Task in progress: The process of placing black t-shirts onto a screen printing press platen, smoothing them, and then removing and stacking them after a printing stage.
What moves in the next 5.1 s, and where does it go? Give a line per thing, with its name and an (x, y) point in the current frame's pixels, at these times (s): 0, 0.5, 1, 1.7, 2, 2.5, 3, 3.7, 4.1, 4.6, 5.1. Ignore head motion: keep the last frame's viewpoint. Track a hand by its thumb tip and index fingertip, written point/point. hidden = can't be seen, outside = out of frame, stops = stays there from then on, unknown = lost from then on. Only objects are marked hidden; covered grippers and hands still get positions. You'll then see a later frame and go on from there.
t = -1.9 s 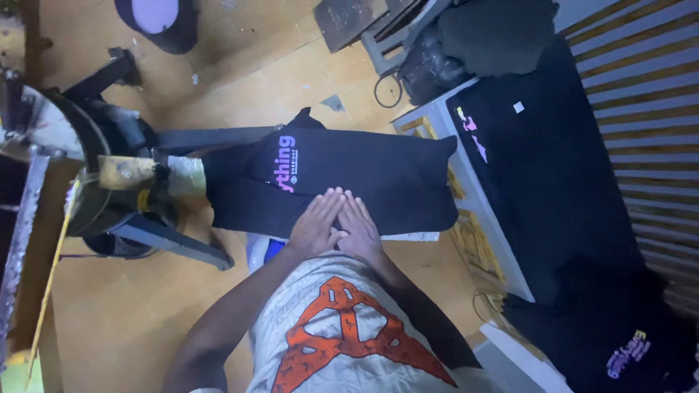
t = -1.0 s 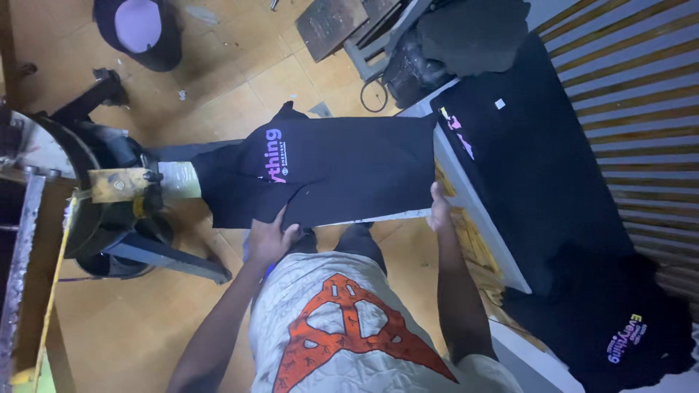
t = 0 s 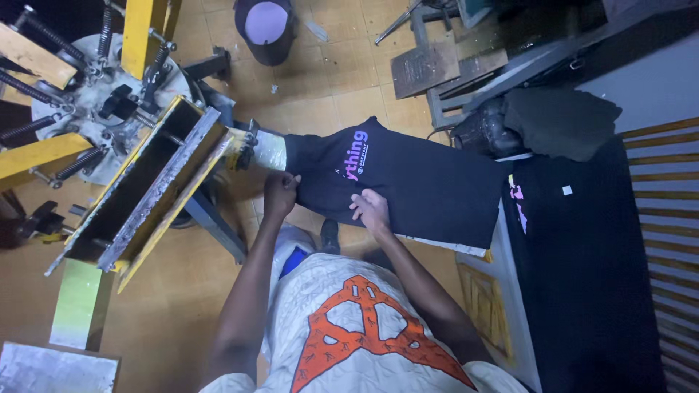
black printed t-shirt: (393, 186) (394, 184) (392, 185) (390, 187) (392, 188) (392, 186) (404, 195) (399, 198) (397, 197) (404, 165) (399, 180)
left hand: (301, 179)/(296, 186) (301, 182)/(297, 187) (302, 186)/(303, 184) (293, 191)/(278, 188) (319, 192)/(303, 177) (366, 185)/(361, 164) (340, 125)/(327, 134) (341, 146)/(334, 157) (327, 124)/(318, 132) (332, 77)/(329, 80) (318, 122)/(310, 126)
right hand: (352, 196)/(356, 194) (352, 201)/(362, 195) (349, 204)/(363, 197) (348, 209)/(359, 201) (346, 212)/(355, 205) (420, 188)/(421, 187) (510, 154)/(514, 157) (485, 153)/(488, 143) (491, 153)/(500, 144) (533, 138)/(535, 134) (534, 185)/(538, 179)

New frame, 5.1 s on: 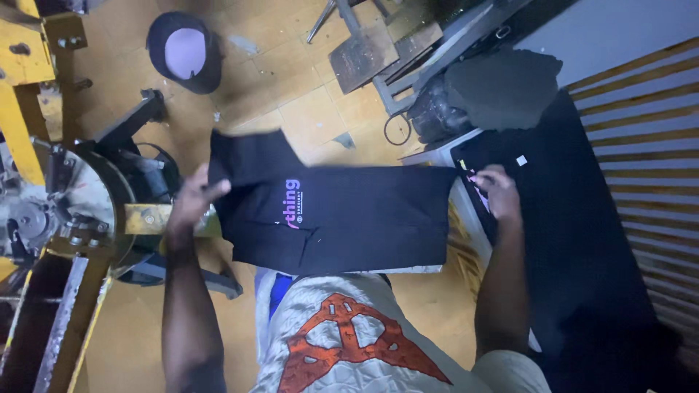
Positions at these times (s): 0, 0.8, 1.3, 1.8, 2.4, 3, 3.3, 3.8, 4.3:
black printed t-shirt: (336, 215) (341, 225) (340, 229) (342, 225) (334, 229) (336, 224) (334, 223) (337, 219) (341, 218)
left hand: (233, 186)/(228, 190) (241, 228)/(237, 221) (244, 199)/(239, 202) (239, 190)/(236, 184) (292, 196)/(286, 186) (307, 198)/(290, 171) (292, 195)/(272, 173) (275, 187)/(258, 183) (266, 186)/(254, 181)
right hand: (475, 180)/(477, 173) (455, 228)/(456, 216) (336, 200)/(337, 197) (301, 206)/(310, 201) (304, 202)/(302, 193) (347, 198)/(370, 173) (401, 192)/(424, 172) (438, 184)/(445, 176) (456, 207)/(447, 207)

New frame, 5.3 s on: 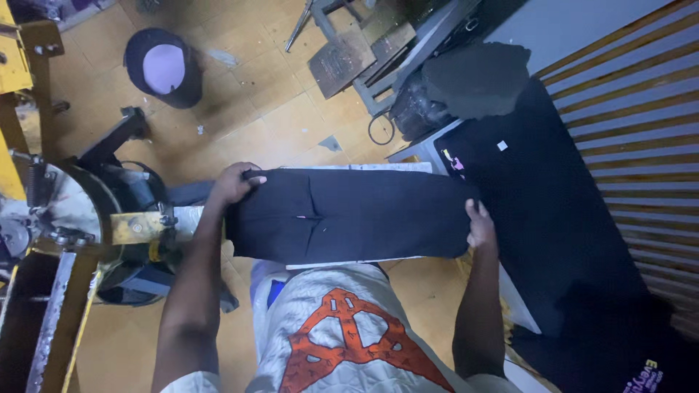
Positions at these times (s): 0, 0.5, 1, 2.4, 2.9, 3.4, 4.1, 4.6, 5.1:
black printed t-shirt: (349, 214) (331, 215) (310, 215) (310, 215) (307, 215) (310, 215) (310, 217) (360, 222) (384, 225)
left hand: (268, 179)/(265, 171) (345, 239)/(344, 228) (342, 244)/(332, 234) (345, 229)/(327, 199) (335, 196)/(332, 168) (337, 209)/(321, 182) (324, 229)/(306, 205) (370, 235)/(363, 207) (378, 242)/(380, 221)
right hand: (472, 197)/(481, 200) (413, 195)/(430, 186) (327, 209)/(334, 182) (369, 226)/(388, 206) (334, 191)/(340, 167) (382, 197)/(399, 181) (377, 213)/(392, 205) (436, 221)/(451, 203) (433, 225)/(448, 203)

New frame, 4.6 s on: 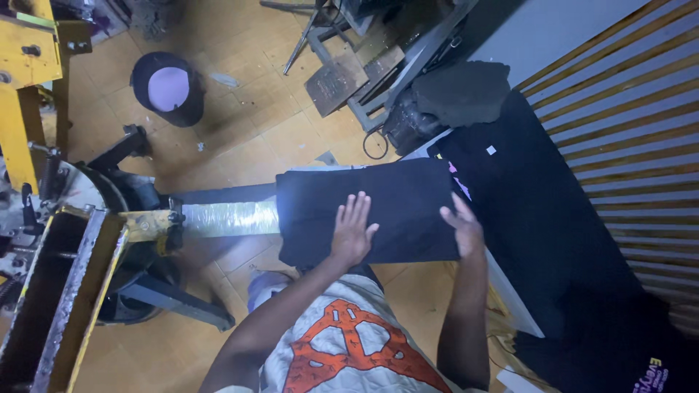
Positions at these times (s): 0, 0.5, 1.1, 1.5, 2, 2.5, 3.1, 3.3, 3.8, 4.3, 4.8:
black printed t-shirt: (367, 212) (390, 215) (365, 209) (361, 208) (359, 204) (357, 204) (357, 207) (360, 208) (361, 203) (369, 199) (398, 238)
left hand: (377, 224)/(369, 198) (384, 231)/(384, 213) (319, 220)/(332, 213) (321, 219)/(326, 226) (355, 217)/(340, 191) (355, 216)/(339, 191) (345, 224)/(329, 199) (335, 224)/(309, 201) (345, 243)/(325, 241) (355, 232)/(354, 227) (346, 220)/(351, 200)
right hand: (439, 207)/(452, 192) (436, 211)/(449, 192) (333, 218)/(335, 191) (327, 221)/(328, 199) (347, 227)/(346, 201) (371, 192)/(386, 171) (384, 172)/(392, 159) (401, 195)/(402, 183) (351, 266)/(352, 234) (375, 237)/(367, 218) (433, 222)/(436, 210)

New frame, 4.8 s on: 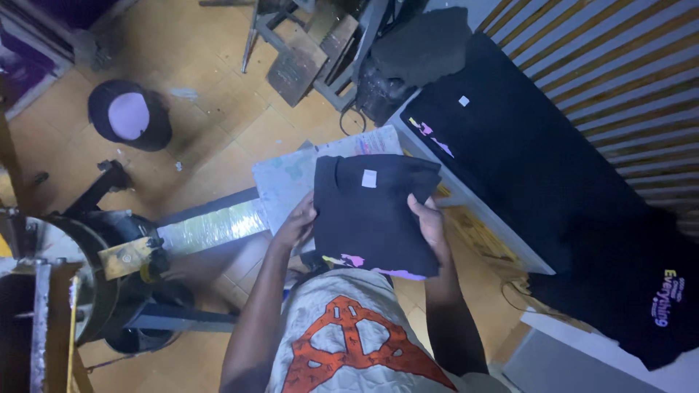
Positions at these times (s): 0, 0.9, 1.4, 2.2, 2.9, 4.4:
black printed t-shirt: (374, 215) (460, 218) (468, 162) (447, 125) (448, 115) (456, 119)
left hand: (318, 209)/(321, 188) (443, 194)/(436, 189) (476, 129)/(456, 105) (434, 101)/(432, 96) (460, 133)/(460, 133) (573, 256)/(572, 263)
right hand: (403, 191)/(405, 178) (497, 219)/(507, 207) (498, 168)/(505, 162) (470, 138)/(479, 134) (470, 166)/(470, 162) (681, 326)/(688, 316)

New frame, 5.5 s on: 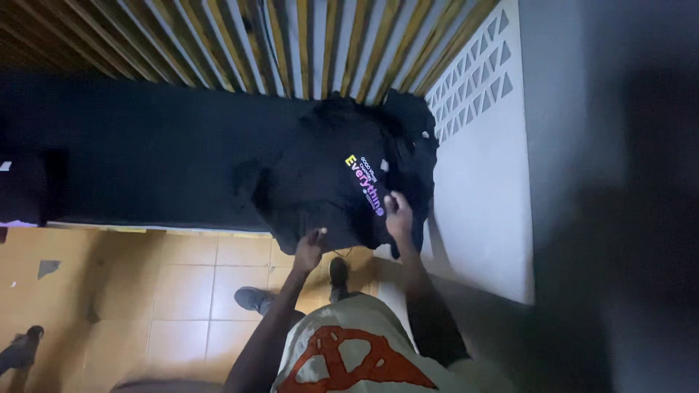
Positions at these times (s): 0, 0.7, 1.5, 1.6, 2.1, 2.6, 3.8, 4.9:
black printed t-shirt: (333, 186) (339, 242) (182, 306) (165, 315) (24, 357) outside outside outside
left hand: (325, 227)/(326, 235) (310, 217)/(314, 204) outside outside outside outside outside outside
right hand: (386, 194)/(391, 190) (388, 250)/(387, 239) (201, 263)/(185, 256) (175, 259)/(154, 257) outside outside outside outside

